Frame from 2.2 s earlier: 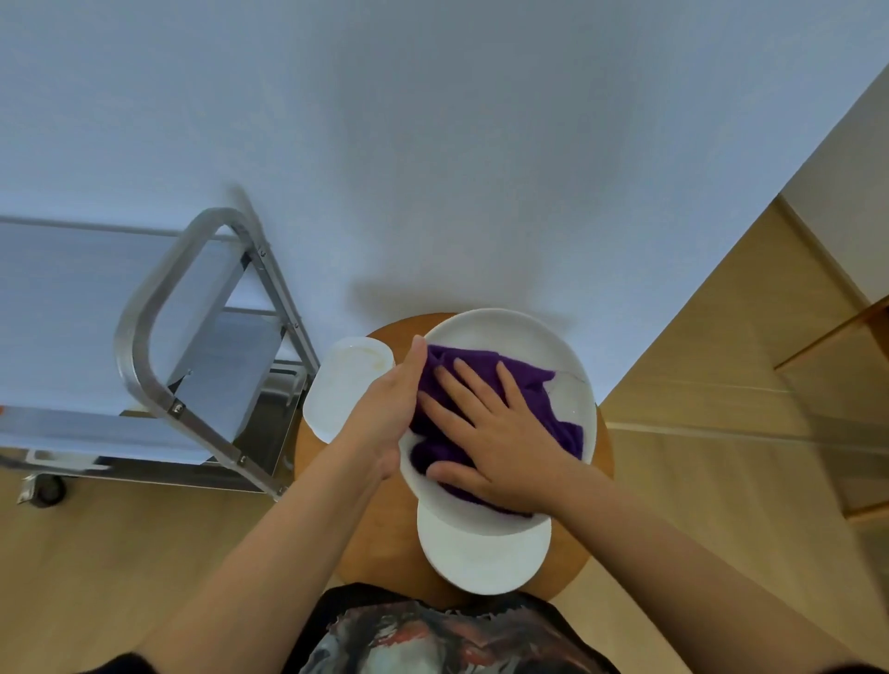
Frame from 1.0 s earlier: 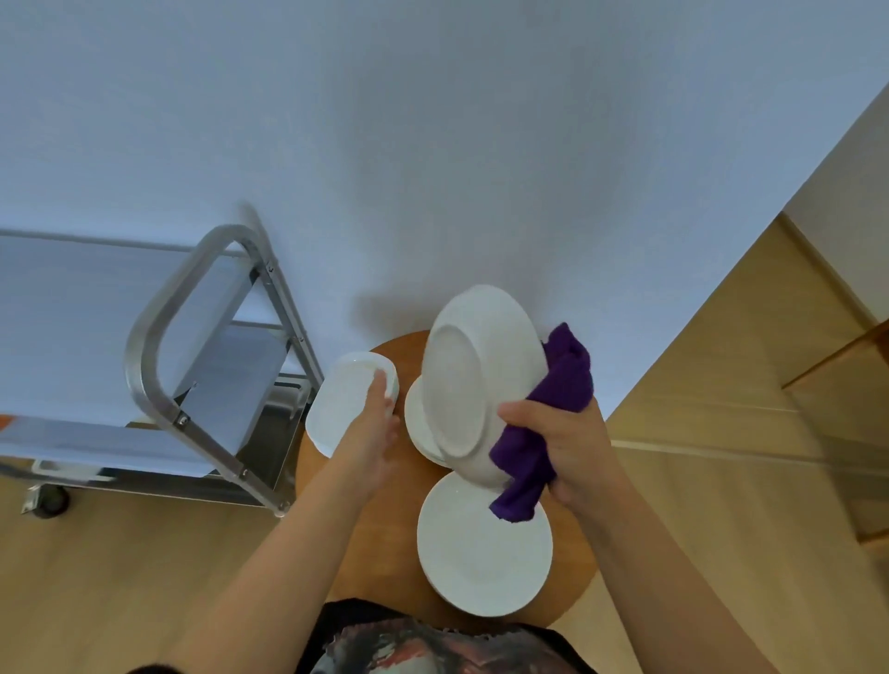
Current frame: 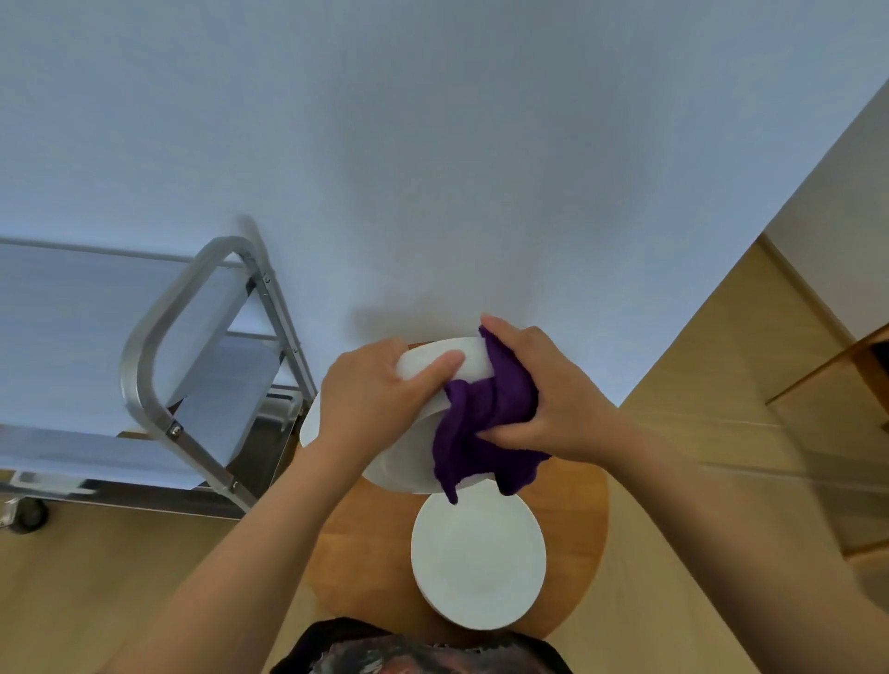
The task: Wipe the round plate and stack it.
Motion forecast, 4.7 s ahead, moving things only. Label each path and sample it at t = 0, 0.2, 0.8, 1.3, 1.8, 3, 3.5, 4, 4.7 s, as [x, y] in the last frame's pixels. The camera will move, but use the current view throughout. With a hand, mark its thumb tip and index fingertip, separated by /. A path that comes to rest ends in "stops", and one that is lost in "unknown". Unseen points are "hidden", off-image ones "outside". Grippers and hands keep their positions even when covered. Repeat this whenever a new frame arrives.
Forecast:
purple cloth: [489, 417] [506, 399] [567, 400] [531, 424] [571, 423] [512, 437] [542, 461] [559, 547] [552, 547]
round white plate: [438, 414] [449, 393] [485, 400] [482, 373] [490, 411] [438, 386] [479, 430] [476, 501] [476, 556]
left hand: [462, 351]/[407, 384] [422, 329]/[376, 374] [425, 322]/[445, 349] [454, 339]/[473, 340] [445, 335]/[465, 343] [411, 342]/[423, 346] [517, 472]/[518, 439] [415, 486]/[415, 485] [423, 540]/[424, 543]
right hand: [473, 431]/[474, 319] [492, 403]/[522, 302] [553, 368]/[555, 339] [542, 385]/[541, 379] [562, 383]/[554, 379] [499, 432]/[500, 405] [510, 407]/[525, 392] [539, 520]/[545, 498] [535, 536]/[555, 509]

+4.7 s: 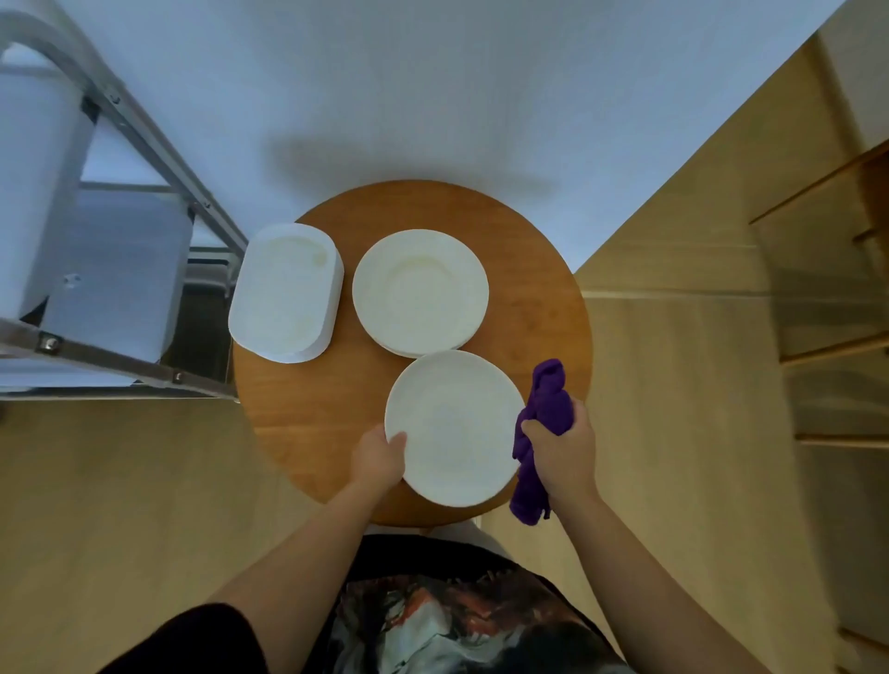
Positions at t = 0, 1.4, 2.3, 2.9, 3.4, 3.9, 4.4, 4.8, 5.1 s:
purple cloth: [540, 435] [480, 372] [580, 388] [561, 364] [457, 306] [451, 429] [494, 327] [454, 368] [400, 379]
round white plate: [456, 427] [455, 446] stops
round white plate: [420, 290] [377, 199] [465, 376] [536, 528] [602, 526] [526, 523] [530, 482] [545, 390] [527, 362]
left hand: [397, 429]/[399, 428] [373, 327]/[378, 331] [354, 281]/[395, 303] [375, 320]/[427, 309] [388, 307]/[443, 286] [341, 292]/[423, 297] [367, 265]/[425, 254] [385, 255]/[434, 244] [335, 216]/[433, 265]
right hand: [521, 424]/[545, 395] [467, 352]/[493, 332] [549, 370]/[551, 341] [560, 328]/[602, 295] [430, 292]/[450, 243] [437, 454]/[414, 412] [527, 289]/[487, 267] [407, 408]/[453, 285] [371, 444]/[364, 346]

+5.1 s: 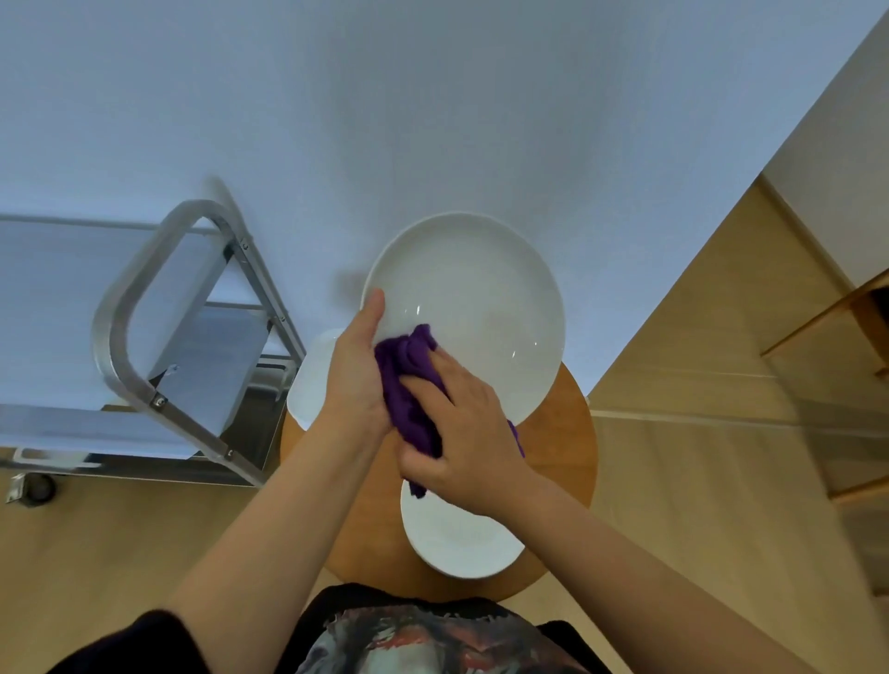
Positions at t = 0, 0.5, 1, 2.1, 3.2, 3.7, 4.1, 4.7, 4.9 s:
purple cloth: [414, 396] [442, 418] [454, 421] [463, 452] [568, 428] [497, 336] [494, 347] [512, 373] [570, 334]
round white plate: [464, 327] [447, 337] [451, 348] [433, 368] [460, 376] [473, 368] [460, 384] [482, 311] [487, 355]
left hand: [386, 289]/[439, 322] [358, 290]/[398, 293] [385, 300]/[404, 303] [365, 307]/[376, 314] [367, 319]/[396, 337] [399, 297]/[416, 357] [384, 305]/[395, 367] [374, 284]/[417, 318] [387, 311]/[423, 352]
right hand: [391, 437]/[393, 374] [444, 441]/[438, 414] [449, 424]/[451, 408] [448, 451]/[452, 433] [531, 400]/[513, 377] [420, 353]/[445, 277] [470, 361]/[494, 235] [504, 354]/[574, 329] [581, 304]/[610, 285]

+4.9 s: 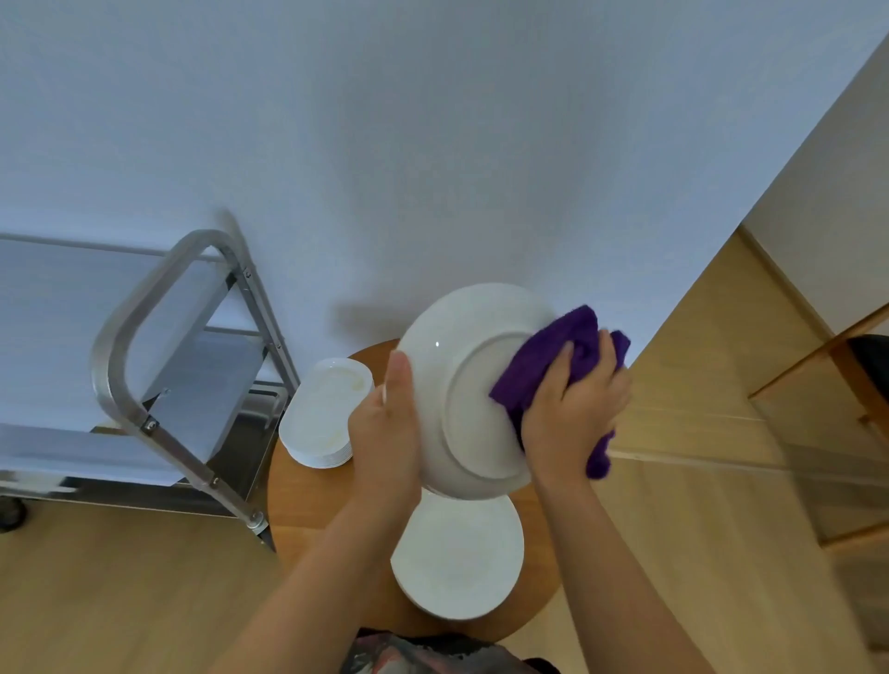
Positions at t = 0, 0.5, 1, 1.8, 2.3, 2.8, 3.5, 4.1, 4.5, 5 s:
purple cloth: [560, 372] [512, 351] [491, 414] [543, 539] [532, 578] [519, 553] [477, 504] [484, 501] [511, 493] [575, 432]
round white plate: [482, 391] [462, 373] [460, 386] [480, 452] [449, 539] [454, 554] [458, 568] stops
round white plate: hidden hidden hidden [431, 408] [431, 408] [431, 408] [431, 408] [434, 410] [461, 421] [446, 429]
left hand: [388, 345]/[420, 385] [371, 339]/[409, 366] [362, 344]/[391, 375] [503, 483]/[452, 480] [383, 540]/[385, 545] [393, 535]/[390, 551] [401, 439]/[391, 465] [393, 428]/[401, 425] [409, 422]/[409, 436] [390, 385]/[406, 385]
right hand: [570, 345]/[598, 328] [461, 330]/[480, 295] [438, 452]/[438, 403] [529, 477]/[526, 470] [505, 535]/[515, 519] [502, 510]/[516, 504] [469, 472]/[481, 467] [481, 474]/[493, 465] [504, 469]/[510, 458] [555, 410]/[572, 398]

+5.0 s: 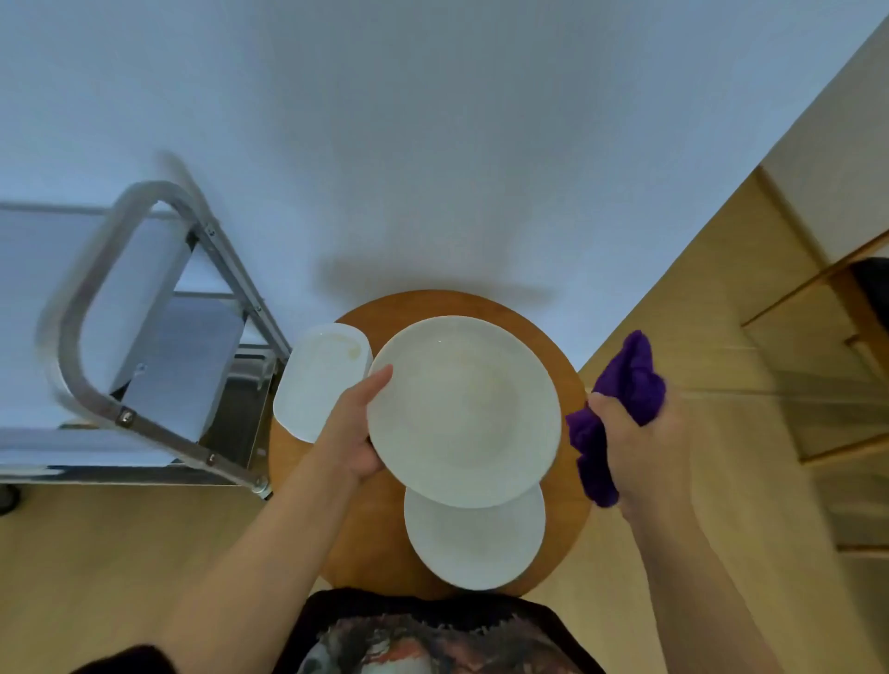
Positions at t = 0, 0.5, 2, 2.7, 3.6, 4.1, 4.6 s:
purple cloth: [615, 414] [562, 385] [522, 387] [498, 299] [504, 454] [564, 442] [581, 384]
round white plate: [464, 411] [496, 412] [474, 409] [480, 397] [436, 392] [448, 398] [430, 372]
left hand: [398, 369]/[413, 364] [420, 379]/[457, 371] [400, 347]/[431, 345] [395, 326]/[432, 318] [367, 314]/[402, 319] [339, 331]/[388, 351] [326, 312]/[358, 347]
right hand: [593, 390]/[610, 374] [501, 367]/[570, 323] [521, 412]/[506, 366] [487, 344]/[463, 287] [489, 467]/[471, 453] [516, 472]/[496, 394] [559, 353]/[553, 339]

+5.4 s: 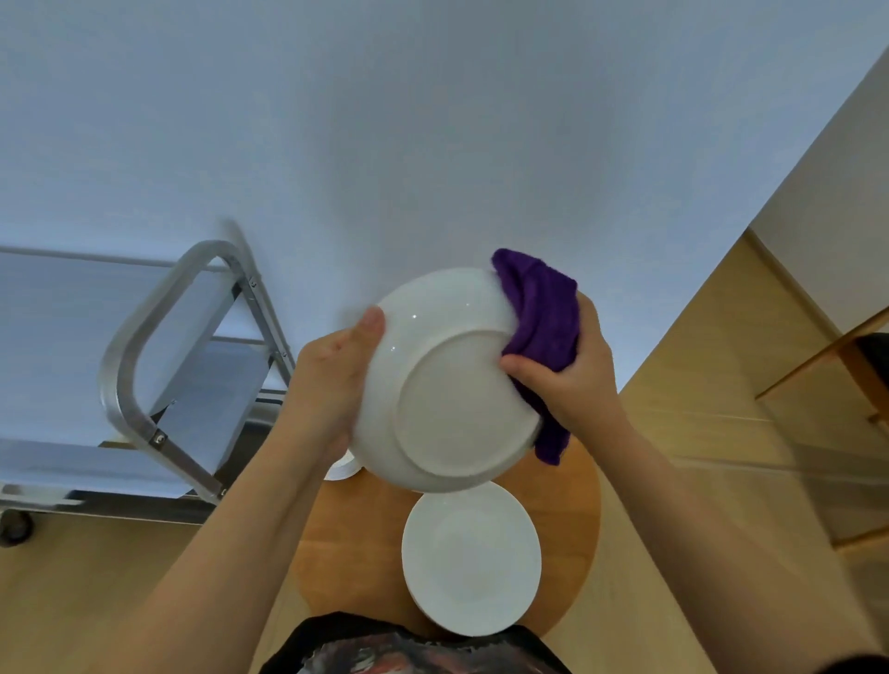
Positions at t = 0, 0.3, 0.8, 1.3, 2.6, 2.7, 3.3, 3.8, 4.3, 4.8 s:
purple cloth: [542, 333] [541, 381] [564, 360] [542, 411] [499, 411] [507, 425] [563, 484] [578, 534] [548, 552] [516, 536]
round white plate: [449, 379] [453, 335] [469, 411] [463, 360] [466, 412] [466, 398] [466, 454] [471, 532] [471, 547] [465, 535]
left hand: [373, 301]/[396, 350] [350, 295]/[393, 308] [396, 330]/[436, 340] [397, 335]/[426, 334] [489, 407]/[495, 431] [496, 429]/[487, 451] [395, 438]/[401, 434] [412, 533]/[417, 526] [416, 544]/[407, 546] [427, 510]/[400, 529]
right hand: [497, 356]/[545, 278] [515, 345]/[543, 330] [521, 340]/[539, 305] [529, 355]/[550, 350] [508, 349]/[491, 346] [489, 347]/[495, 348] [537, 444]/[543, 427] [562, 511]/[567, 506] [536, 532]/[542, 522] [503, 521]/[507, 509]

